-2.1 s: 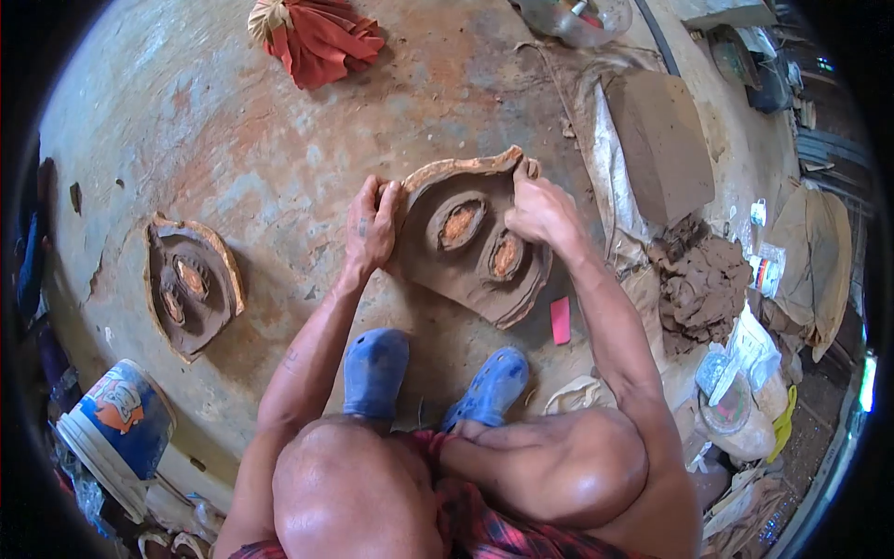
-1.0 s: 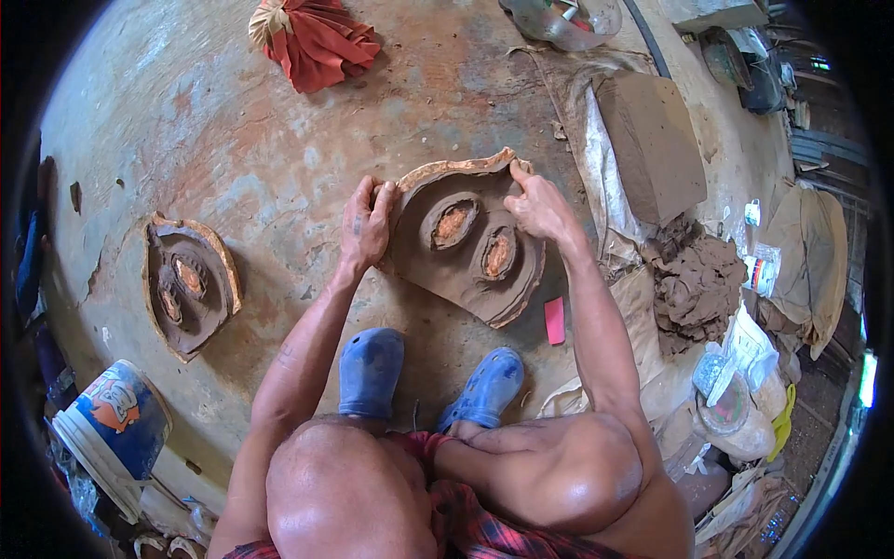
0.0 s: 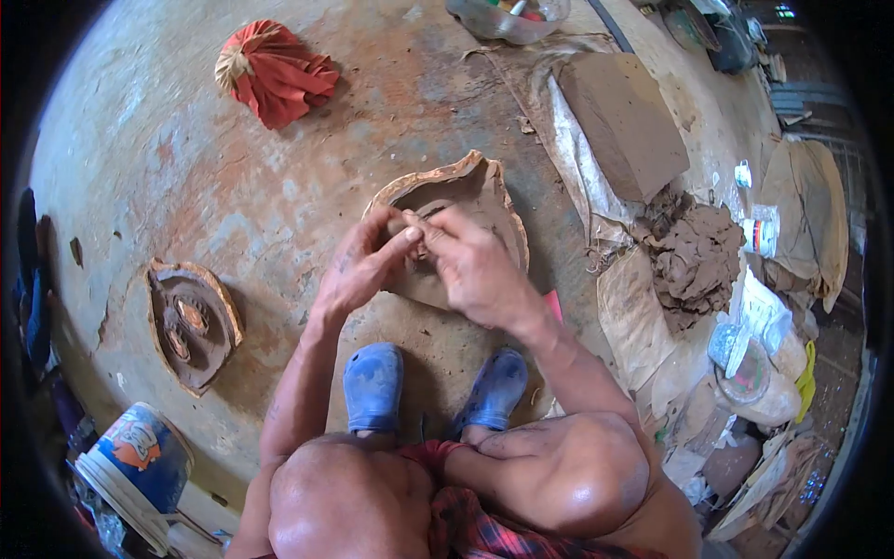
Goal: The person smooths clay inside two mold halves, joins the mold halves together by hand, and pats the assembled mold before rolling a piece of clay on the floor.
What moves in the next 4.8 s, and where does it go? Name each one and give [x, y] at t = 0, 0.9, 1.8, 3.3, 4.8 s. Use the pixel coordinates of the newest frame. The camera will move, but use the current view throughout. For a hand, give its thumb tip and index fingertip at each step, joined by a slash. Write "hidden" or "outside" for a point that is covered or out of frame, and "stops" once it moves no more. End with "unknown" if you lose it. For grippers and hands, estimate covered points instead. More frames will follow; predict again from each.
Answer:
clay-lined plaster mold half: [461, 203] [461, 203] [444, 238] [443, 247] [458, 248]
left hand: [418, 228]/[413, 236] [352, 184]/[356, 190] [371, 203]/[369, 205] [372, 196]/[368, 196] [345, 216]/[326, 197]
right hand: [434, 256]/[410, 213] [479, 209]/[486, 194] [478, 197]/[495, 163] [485, 201]/[490, 163] [546, 187]/[540, 178]

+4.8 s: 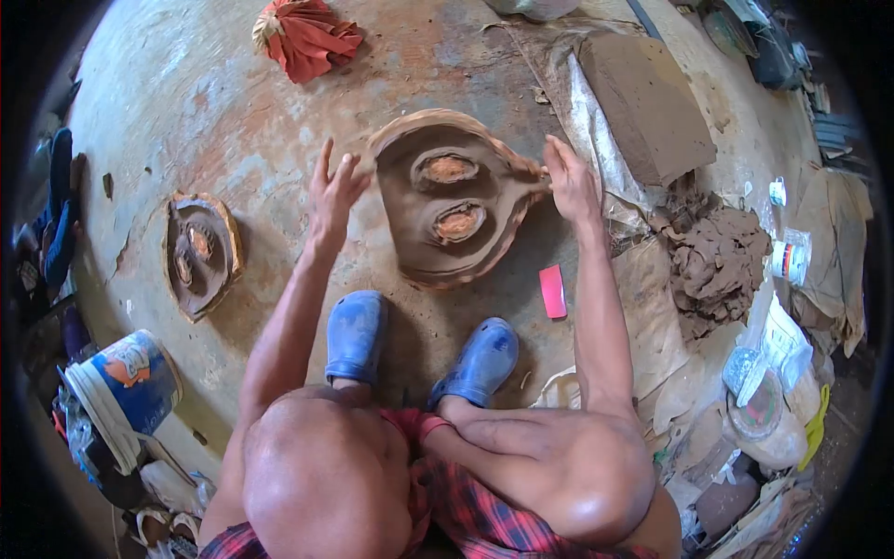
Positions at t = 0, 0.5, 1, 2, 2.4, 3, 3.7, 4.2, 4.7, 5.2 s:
clay-lined plaster mold half: [450, 197] [449, 200] [414, 244] [307, 263] [313, 273] [313, 273] [313, 273] [313, 273] [302, 283] [309, 283]
clay-lined plaster mold half: [203, 254] [203, 254] [203, 254] [203, 254] [201, 252] [214, 190] [264, 222] [275, 240] [261, 242] [269, 241]
left hand: [343, 155]/[334, 142] [360, 206]/[376, 205] [318, 237]/[347, 228] [248, 293]/[278, 297] [169, 293]/[182, 284] [190, 265]/[192, 254] [200, 281]/[235, 233] [211, 296]/[239, 247] [216, 316]/[226, 260] [217, 316]/[234, 262]
right hand: [546, 146]/[548, 143] [527, 221]/[510, 224] [463, 254]/[472, 262] [232, 260]/[283, 214] [206, 203]/[229, 188] [232, 112]/[251, 121] [288, 132]/[309, 141] [296, 157]/[316, 152] [301, 155]/[305, 135] [327, 138]/[308, 157]

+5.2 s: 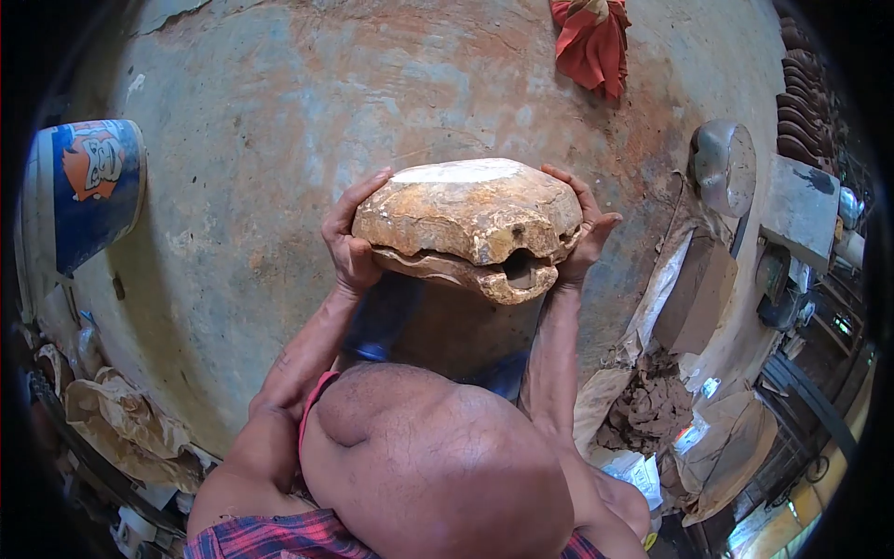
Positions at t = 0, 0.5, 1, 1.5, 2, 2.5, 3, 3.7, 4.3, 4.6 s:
clay-lined plaster mold half: [461, 274] [456, 291] [469, 314] [458, 292] [473, 201] [479, 169] [487, 158] [485, 153] [485, 177] [479, 199]
clay-lined plaster mold half: [467, 208] [471, 216] [483, 219] [478, 216] [459, 106] hidden hidden hidden hidden hidden
left hand: [356, 250]/[383, 176] [391, 286]/[380, 165] [412, 296]/[402, 184] [433, 288]/[401, 182] [446, 156]/[427, 104] [481, 104]/[451, 87] [495, 118]/[442, 74] [491, 120]/[443, 73] [475, 104]/[438, 87] [486, 129]/[451, 101]
right hand: [626, 219]/[556, 171] [623, 236]/[565, 181] [618, 231]/[553, 191] [623, 238]/[553, 189] [634, 181]/[556, 174] [593, 129]/[569, 187] [560, 35]/[514, 63] [538, 25]/[499, 74] [561, 116]/[554, 138] [566, 160]/[559, 179]

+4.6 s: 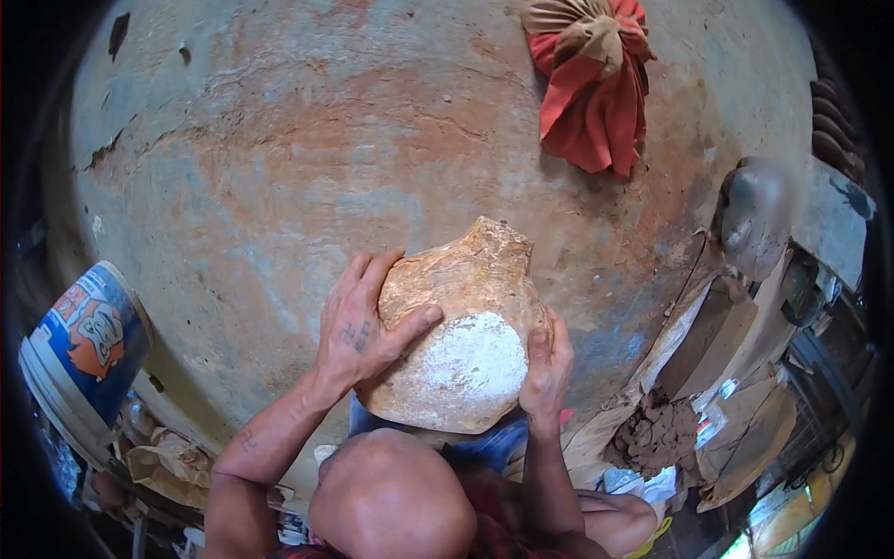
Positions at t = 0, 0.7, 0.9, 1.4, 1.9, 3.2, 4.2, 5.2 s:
clay-lined plaster mold half: [454, 333] [460, 330] [459, 333] [452, 330] [450, 412] [453, 360] [432, 371] [432, 364]
left hand: [437, 314]/[397, 254] [450, 316]/[400, 256] [440, 325]/[401, 255] [429, 321]/[389, 259] [428, 444]/[387, 355] [507, 321]/[441, 236] [486, 338]/[426, 271] [313, 314]/[342, 275]
right hand: [538, 328]/[542, 307] [535, 329]/[541, 306] [532, 325]/[541, 301] [525, 321]/[535, 293] [490, 463]/[540, 378] [522, 337]/[539, 307] [448, 209]/[456, 274] [607, 473]/[558, 413]

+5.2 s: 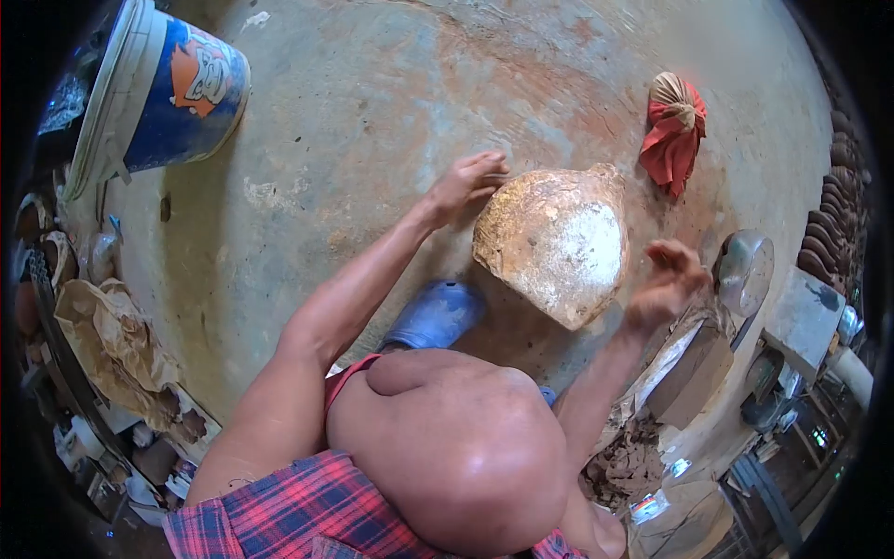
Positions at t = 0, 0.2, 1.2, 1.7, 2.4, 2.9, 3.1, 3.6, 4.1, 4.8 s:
clay-lined plaster mold half: [555, 245] [555, 244] [621, 193] [601, 185] [615, 197] [617, 199] [607, 189] [604, 191] [597, 186] [640, 225]
left hand: [503, 158]/[510, 160] [502, 188]/[491, 177] [587, 160]/[546, 128] [657, 138]/[637, 97] [659, 153]/[636, 118] [650, 144]/[637, 116] [653, 140]/[638, 127] [654, 139]/[634, 119] [654, 128]/[640, 93] [620, 210]/[637, 188]
right hand: [708, 274]/[670, 248] [648, 287]/[635, 278] [699, 226]/[677, 208] [652, 311]/[636, 286] [672, 247]/[671, 210] [666, 276]/[663, 227] [665, 318]/[670, 271] [660, 320]/[669, 281] [647, 291]/[644, 278] [560, 249]/[573, 229]

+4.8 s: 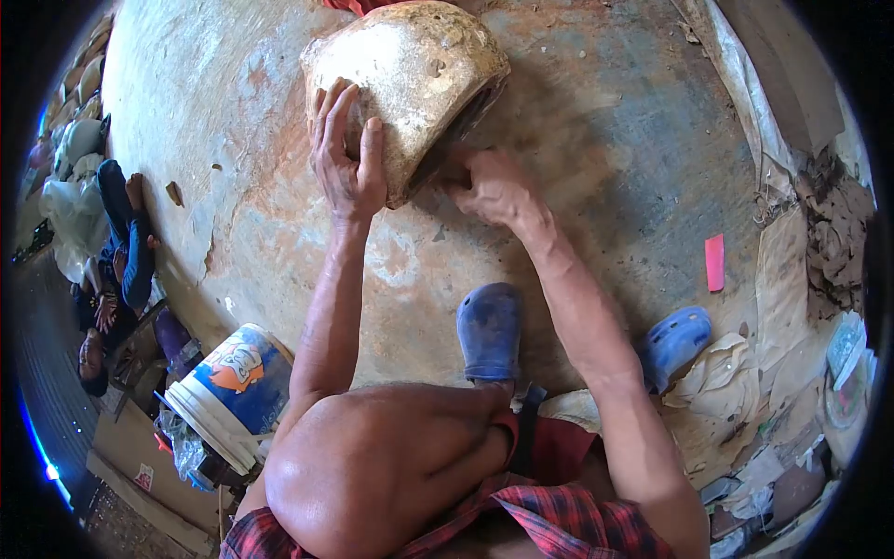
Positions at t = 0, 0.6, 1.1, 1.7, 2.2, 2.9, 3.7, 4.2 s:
clay-lined plaster mold half: [405, 87] [410, 83] [408, 93] [381, 100] stops
left hand: [376, 120]/[354, 87] [374, 118]/[356, 87] [373, 121]/[355, 88] [421, 202]/[422, 189] [524, 132]/[474, 92] [539, 119]/[526, 93] [523, 87]/[544, 86] [537, 245]/[500, 182]
right hand: [449, 184]/[434, 154] [406, 227]/[404, 198] [390, 234]/[392, 201] [480, 184]/[484, 159] outside outside [402, 8]/outside [555, 46]/[565, 21]

